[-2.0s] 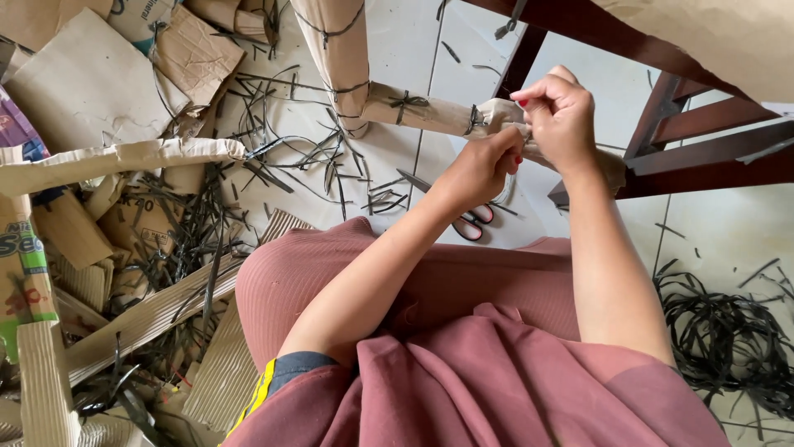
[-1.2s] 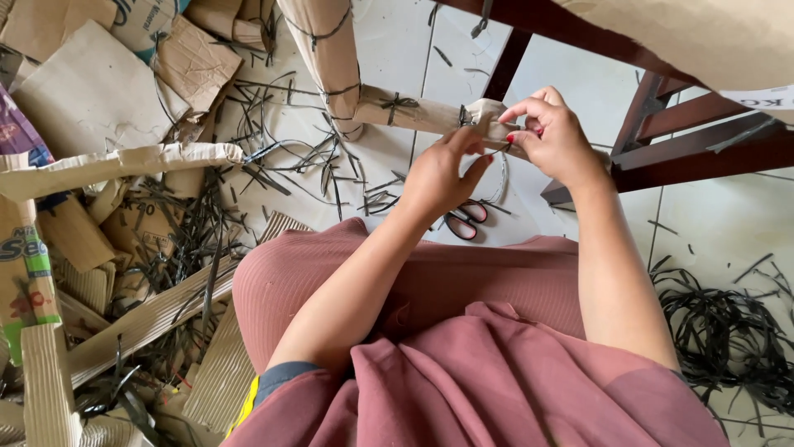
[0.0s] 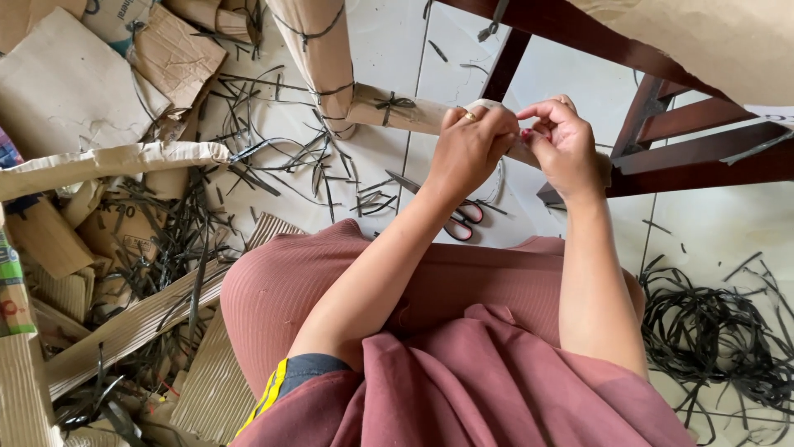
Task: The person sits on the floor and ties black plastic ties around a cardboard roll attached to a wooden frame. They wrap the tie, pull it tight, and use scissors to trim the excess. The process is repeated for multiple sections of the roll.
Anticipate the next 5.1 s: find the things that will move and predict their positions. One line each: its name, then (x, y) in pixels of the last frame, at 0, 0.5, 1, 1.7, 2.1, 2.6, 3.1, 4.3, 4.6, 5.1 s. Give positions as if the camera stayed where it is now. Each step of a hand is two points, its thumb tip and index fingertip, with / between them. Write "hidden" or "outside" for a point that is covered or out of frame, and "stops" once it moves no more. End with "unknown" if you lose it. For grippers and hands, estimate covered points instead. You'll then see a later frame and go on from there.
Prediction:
left hand: (517, 136)/(511, 131) (524, 135)/(514, 127) (516, 125)/(516, 134) (519, 135)/(510, 133) (519, 143)/(520, 114) (510, 148)/(519, 94) (509, 149)/(518, 96) (521, 141)/(513, 141) (519, 137)/(511, 140) (501, 143)/(493, 148)
right hand: (524, 133)/(514, 119) (546, 137)/(566, 93) (549, 144)/(553, 87) (526, 132)/(529, 124) (533, 127)/(532, 133) (530, 128)/(536, 128) (521, 132)/(520, 136) (527, 134)/(522, 139) (527, 134)/(522, 136) (529, 126)/(526, 128)

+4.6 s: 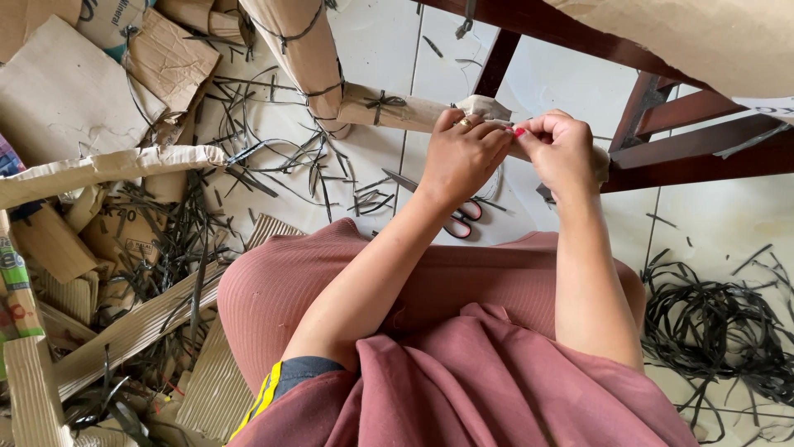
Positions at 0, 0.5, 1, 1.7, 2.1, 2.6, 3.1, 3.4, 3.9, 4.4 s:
scissors with black and pink handles: (447, 209) (447, 209) (447, 209) (451, 213) (455, 207) (578, 209) (546, 231) (547, 232) (534, 229) (520, 213)
black plastic tie: (510, 128) (508, 133) (507, 136) (509, 145) (509, 145) (509, 145) (500, 136) (488, 123) (483, 118) (469, 115)
left hand: (514, 134)/(506, 138) (497, 141)/(489, 146) (491, 158)/(487, 158) (445, 202)/(446, 192) (450, 191)/(453, 177) (471, 117)/(530, 102) (481, 129)/(493, 112) (469, 111)/(471, 108) (480, 118)/(482, 115) (477, 117)/(483, 120)
right hand: (524, 131)/(519, 133) (526, 122)/(523, 125) (524, 115)/(524, 120) (453, 228)/(461, 218) (468, 224)/(480, 206) (590, 273)/(563, 254) (596, 247)/(517, 273) (591, 241)/(513, 267) (566, 241)/(497, 271) (548, 224)/(486, 255)

